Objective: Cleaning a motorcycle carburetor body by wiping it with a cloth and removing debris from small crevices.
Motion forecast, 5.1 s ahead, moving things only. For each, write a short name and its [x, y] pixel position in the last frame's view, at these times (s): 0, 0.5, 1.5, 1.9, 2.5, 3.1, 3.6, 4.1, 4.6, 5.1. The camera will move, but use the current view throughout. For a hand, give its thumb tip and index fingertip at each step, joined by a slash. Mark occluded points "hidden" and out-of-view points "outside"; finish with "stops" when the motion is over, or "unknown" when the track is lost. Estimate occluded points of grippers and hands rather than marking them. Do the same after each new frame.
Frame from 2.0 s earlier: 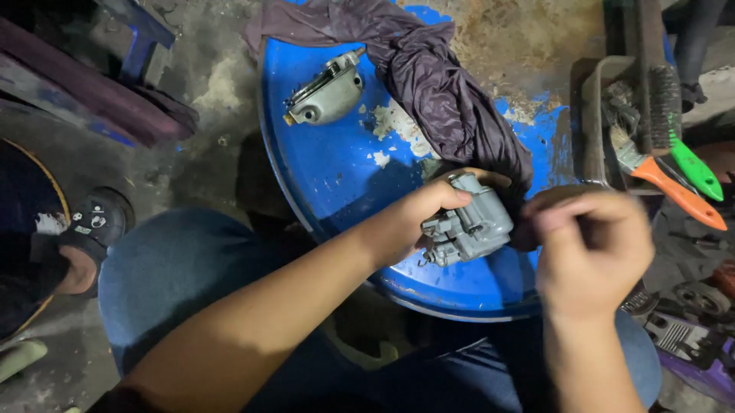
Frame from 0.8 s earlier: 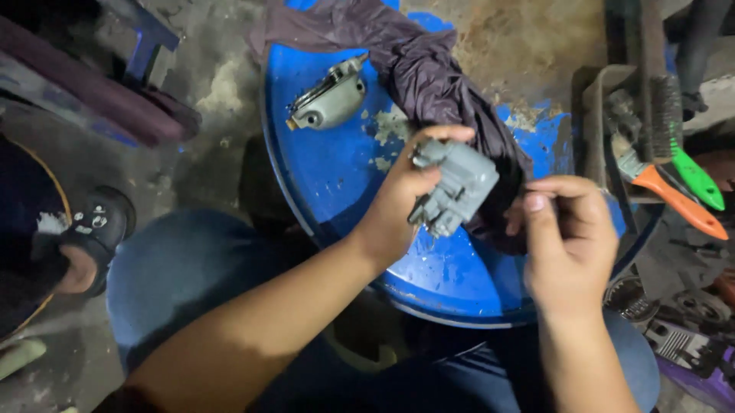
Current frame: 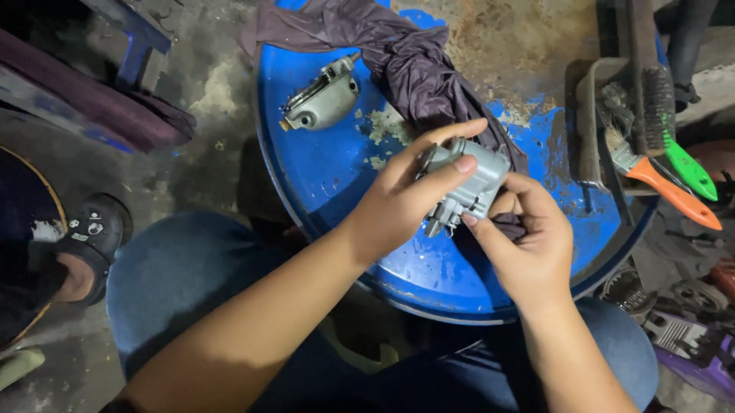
grey metal carburetor body: [466, 184] [451, 174] [449, 178] [449, 176] [449, 179] [449, 178] [451, 178] [452, 182] [449, 176] [448, 176]
left hand: [466, 159]/[485, 124] [440, 150]/[463, 126] [433, 142]/[465, 132] [437, 141]/[464, 131] [442, 148]/[468, 135] [439, 145]/[467, 134] [438, 147]/[468, 136] [442, 156]/[469, 144] [433, 142]/[463, 136] [429, 145]/[456, 140]
right hand: [471, 214]/[491, 179] [485, 226]/[502, 188] [451, 249]/[451, 238] [446, 237]/[453, 221] [432, 236]/[430, 230] [458, 229]/[462, 221] [448, 233]/[446, 232] [444, 230]/[442, 230] [460, 228]/[470, 223] [428, 248]/[427, 248]

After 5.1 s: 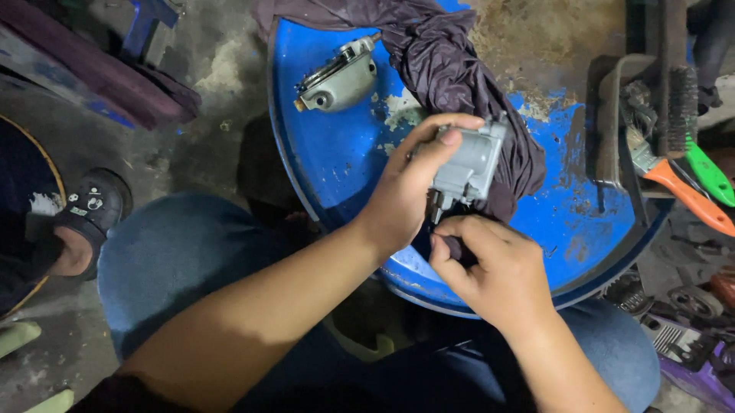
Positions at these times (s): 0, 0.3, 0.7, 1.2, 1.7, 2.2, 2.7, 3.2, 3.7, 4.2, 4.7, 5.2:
grey metal carburetor body: [467, 165] [462, 161] [463, 160] [456, 157] [468, 164] [470, 165] [468, 165] [460, 161] [462, 163] [459, 163] [450, 156] [455, 162]
left hand: [451, 132]/[478, 128] [448, 126]/[472, 123] [449, 132]/[473, 124] [444, 126]/[465, 119] [459, 137]/[477, 127] [462, 136]/[480, 118] [461, 130]/[478, 114] [451, 127]/[468, 113] [453, 126]/[470, 111] [448, 126]/[466, 114] [441, 123]/[468, 109] [452, 131]/[472, 111]
right hand: [439, 239]/[439, 239] [464, 224]/[475, 222] [443, 238]/[441, 237] [451, 233]/[462, 214] [447, 226]/[445, 225] [450, 222]/[451, 218] [443, 223]/[444, 219] [447, 228]/[447, 222] [443, 219]/[442, 215] [440, 223]/[440, 216] [458, 216]/[458, 212] [442, 220]/[439, 216]

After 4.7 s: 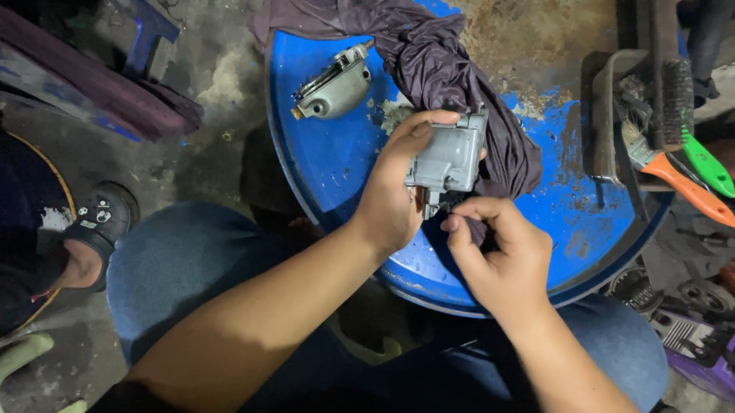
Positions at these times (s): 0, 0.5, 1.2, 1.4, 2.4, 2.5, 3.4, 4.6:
left hand: [436, 126]/[462, 112] [448, 133]/[467, 113] [442, 136]/[471, 119] [440, 135]/[465, 113] [451, 128]/[483, 126] [447, 126]/[480, 121] [439, 127]/[470, 119] [435, 126]/[465, 121]
right hand: [457, 217]/[457, 213] [442, 222]/[439, 217] [444, 224]/[443, 219] [445, 223]/[445, 217] [438, 225]/[437, 223] [442, 229]/[442, 224] [438, 220]/[453, 205] [442, 217]/[446, 205]

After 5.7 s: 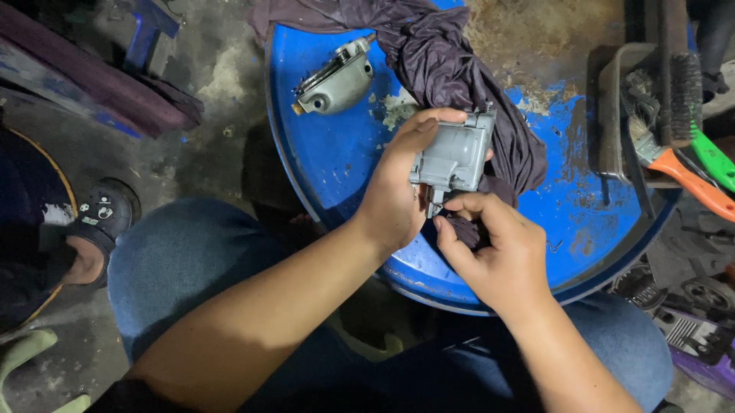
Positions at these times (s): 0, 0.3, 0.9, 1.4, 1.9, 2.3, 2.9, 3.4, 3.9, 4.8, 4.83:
left hand: [431, 121]/[460, 117] [431, 120]/[459, 118] [425, 120]/[456, 118] [436, 122]/[464, 121] [448, 131]/[476, 122] [448, 126]/[477, 115] [448, 129]/[478, 120] [456, 129]/[486, 121] [447, 129]/[486, 125] [443, 127]/[468, 126] [444, 127]/[469, 126]
right hand: [443, 215]/[452, 207] [443, 223]/[455, 210] [447, 228]/[446, 210] [455, 222]/[458, 212] [443, 221]/[442, 216] [444, 222]/[439, 221] [440, 222]/[436, 221] [448, 217]/[445, 213] [438, 222]/[436, 220] stops

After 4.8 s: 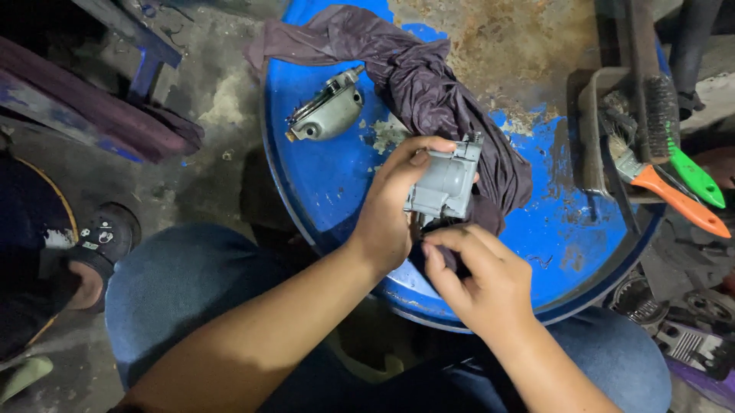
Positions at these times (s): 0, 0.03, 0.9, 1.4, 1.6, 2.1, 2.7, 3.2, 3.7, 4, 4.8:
grey metal carburetor body: [443, 185] [443, 186] [436, 180] [437, 180] [438, 181] [438, 180] [434, 179] [431, 174] [435, 177] stops
small wire clip: hidden hidden hidden [511, 250] [487, 249] [466, 240] [436, 236] [438, 231] [435, 232] [431, 236] [434, 238]
left hand: [427, 152]/[451, 151] [428, 152]/[452, 151] [417, 147]/[441, 144] [417, 148]/[443, 144] [419, 147]/[445, 144] [421, 149]/[446, 144] [413, 146]/[440, 141] [409, 142]/[440, 139] [413, 144]/[442, 139] [419, 147]/[446, 145] [419, 146]/[449, 147]
right hand: [432, 246]/[427, 245] [431, 245]/[427, 243] [546, 269]/[544, 247] [524, 266]/[524, 262] [492, 269]/[487, 234] [462, 247]/[472, 240] [439, 246]/[452, 251] [439, 248]/[448, 253] [437, 247]/[444, 229] [434, 248]/[440, 234] [437, 246]/[442, 236]

